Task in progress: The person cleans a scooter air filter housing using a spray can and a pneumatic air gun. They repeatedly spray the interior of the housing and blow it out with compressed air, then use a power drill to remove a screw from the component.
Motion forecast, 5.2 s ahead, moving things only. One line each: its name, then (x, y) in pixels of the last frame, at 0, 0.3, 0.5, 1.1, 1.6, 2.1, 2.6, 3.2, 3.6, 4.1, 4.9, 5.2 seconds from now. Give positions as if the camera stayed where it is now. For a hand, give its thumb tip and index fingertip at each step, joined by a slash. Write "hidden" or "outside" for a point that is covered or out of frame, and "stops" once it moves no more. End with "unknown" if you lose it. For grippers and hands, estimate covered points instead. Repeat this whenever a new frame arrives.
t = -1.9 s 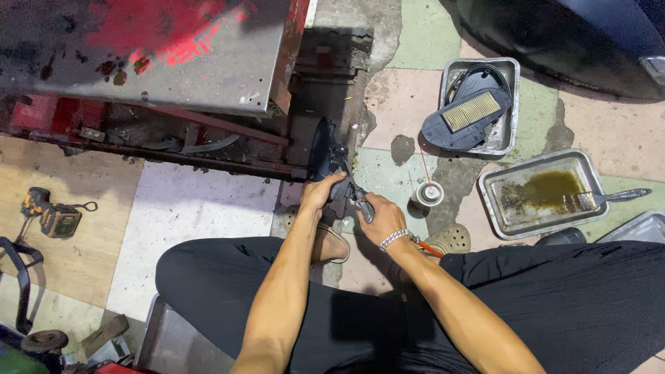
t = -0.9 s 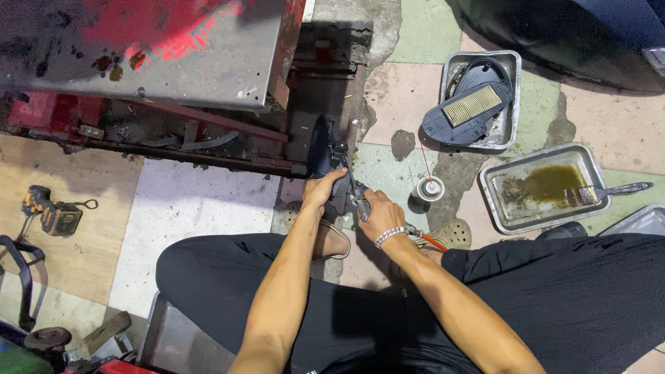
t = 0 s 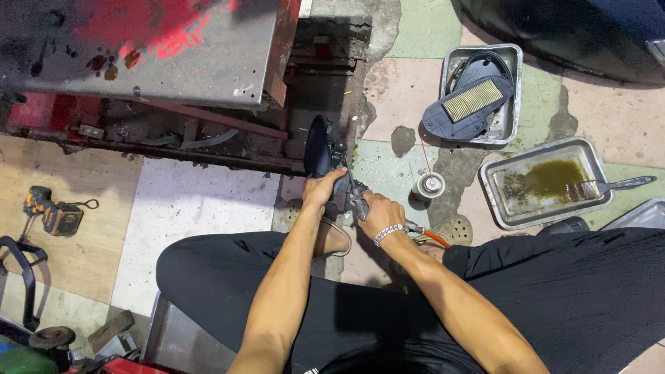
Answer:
black air filter housing with intake hose: (325, 156) (324, 154) (316, 151) (311, 149) (330, 146) (311, 149) (320, 150) (318, 148) (319, 146) (317, 145) (352, 164) (334, 151)
metal air blow gun on orange hose: (359, 202) (359, 201) (366, 196) (367, 198) (377, 187) (380, 186) (388, 181) (381, 190) (381, 188) (381, 187) (442, 158) (399, 195)
left hand: (345, 171)/(334, 183) (341, 169)/(338, 175) (331, 170)/(317, 170) (327, 177)/(312, 166) (341, 185)/(318, 167) (326, 179)/(307, 165) (326, 177)/(318, 169) (324, 176)/(314, 169) (326, 176)/(313, 165) (326, 176)/(309, 164) (303, 174)/(325, 177) (289, 169)/(317, 171)
right hand: (364, 212)/(367, 201) (354, 207)/(365, 195) (353, 198)/(365, 189) (353, 195)/(364, 200) (359, 182)/(372, 190) (361, 180)/(371, 188) (369, 177)/(374, 178) (360, 185)/(369, 184) (358, 186)/(366, 192) (360, 183)/(371, 183) (414, 148)/(429, 146) (374, 191)/(384, 189)

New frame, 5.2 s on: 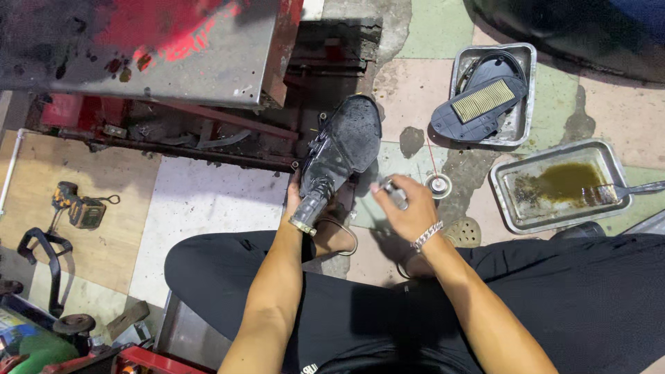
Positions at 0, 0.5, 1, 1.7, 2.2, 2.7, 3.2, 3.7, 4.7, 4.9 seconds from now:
black air filter housing with intake hose: (341, 151) (340, 155) (348, 160) (347, 165) (351, 150) (352, 134) (342, 131) (330, 145) (447, 100) (570, 122)
metal air blow gun on orange hose: (393, 192) (388, 192) (386, 187) (396, 177) (379, 238) (385, 233) stops
red spray can with straw: (437, 187) (437, 187) (437, 187) (437, 187) (437, 187) (441, 184) (407, 191) (426, 191) (440, 196) (440, 196)
left hand: (297, 168)/(324, 170) (298, 173)/(318, 174) (307, 178)/(320, 178) (312, 179)/(328, 182) (331, 188)/(332, 162) (342, 187)/(329, 147) (346, 171)/(329, 147) (338, 166)/(325, 164) (417, 141)/(420, 130) (501, 165)/(516, 143)
right hand: (376, 190)/(387, 188) (373, 197)/(380, 192) (372, 193)/(381, 187) (384, 180)/(394, 176) (387, 237)/(397, 220) (422, 191)/(450, 179) (422, 168)/(391, 165) (415, 181)/(457, 141) (528, 240)/(574, 221) (597, 332)/(615, 328)

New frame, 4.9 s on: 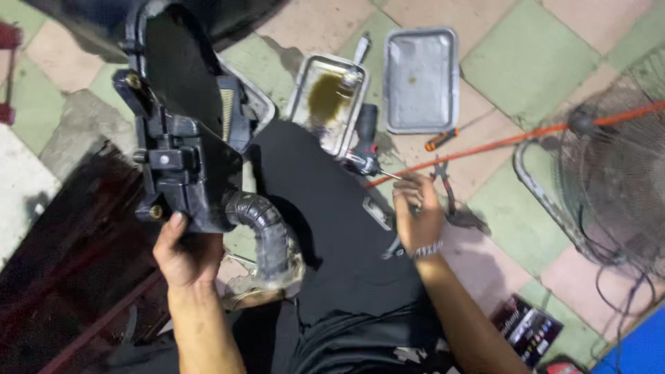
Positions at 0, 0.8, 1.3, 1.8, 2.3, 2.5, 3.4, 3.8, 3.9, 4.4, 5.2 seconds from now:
black air filter housing with intake hose: (185, 140) (186, 200) (189, 201) (171, 240) (151, 246) (150, 239) (139, 246) (141, 248) (142, 246) (147, 243) (142, 247)
black and red cordless drill: (365, 145) (365, 145) (361, 113) (345, 148) (289, 268) (218, 259) (232, 273) (233, 274) (233, 274) (231, 274) (225, 254)
left hand: (177, 220)/(186, 181) (183, 261)/(189, 236) (196, 257)/(196, 239) (184, 272)/(183, 261) (174, 270)/(168, 257) (178, 269)/(165, 255) (185, 288)/(148, 271) (184, 291)/(149, 272) (186, 289)/(150, 271) (189, 286)/(157, 269) (191, 284)/(141, 279)
right hand: (393, 197)/(398, 182) (362, 150)/(355, 142) (379, 133)/(371, 125) unknown

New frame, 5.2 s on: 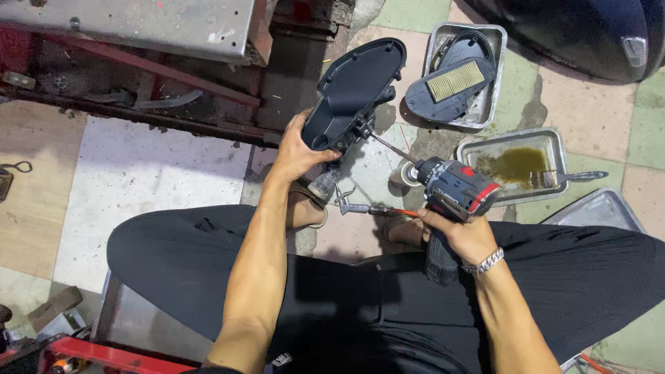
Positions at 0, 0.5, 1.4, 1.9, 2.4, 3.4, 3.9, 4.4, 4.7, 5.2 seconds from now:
black air filter housing with intake hose: (351, 99) (355, 96) (353, 92) (352, 99) (340, 116) (348, 132) (367, 136) stops
black and red cordless drill: (454, 197) (458, 197) (462, 194) (459, 190) (454, 190) (458, 194) (469, 198) (475, 200) (474, 200) (470, 169)
small black sensor with screw: (363, 128) (368, 127) (370, 126) (368, 128) (364, 132) (385, 133) (390, 126) (399, 126) (394, 121) (400, 105)
left hand: (338, 160)/(311, 111) (344, 158)/(316, 112) (346, 156)/(317, 110) (345, 158)/(314, 116) (335, 157)/(315, 135) (359, 166)/(338, 152) (374, 127)/(375, 137) (392, 123)/(394, 124) (391, 119)/(390, 112) (406, 121)/(402, 91)
right hand: (422, 214)/(426, 212) (425, 213)/(428, 209) (430, 210)/(431, 206) (429, 208)/(429, 204) (425, 206)/(426, 201) (434, 201)/(433, 201) (447, 204)/(442, 205) (452, 206)/(439, 206) (451, 205)/(439, 204) (457, 193)/(465, 183)

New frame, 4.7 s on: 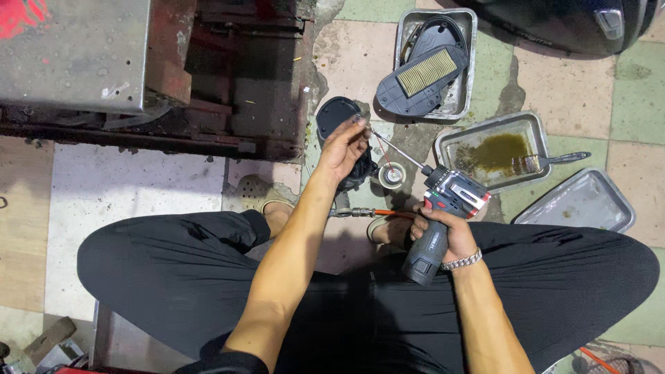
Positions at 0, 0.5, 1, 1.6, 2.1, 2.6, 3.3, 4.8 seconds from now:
black air filter housing with intake hose: (341, 132) (341, 132) (341, 132) (341, 132) (341, 132) (341, 132) (322, 138) (308, 120)
red spray can with straw: (391, 176) (391, 176) (391, 176) (391, 176) (391, 176) (387, 185) (453, 180) (374, 215)
black and red cordless drill: (452, 201) (448, 165) (426, 184) (422, 185) (427, 189) stops
small black sensor with screw: (364, 125) (363, 112) (357, 121) (387, 127) (393, 135) (392, 144) stops
left hand: (360, 123)/(360, 115) (372, 128)/(365, 97) (364, 136)/(359, 108) (387, 137)/(393, 116) (387, 146)/(396, 123) (334, 153)/(313, 140) (337, 165)/(329, 158) (312, 166)/(317, 164)
right hand: (428, 210)/(416, 209) (435, 193)/(444, 181) (436, 195)/(434, 171) (420, 192)/(424, 171) (421, 175)/(424, 161) (375, 192)/(391, 162) (447, 161)/(497, 141) (348, 204)/(363, 164)

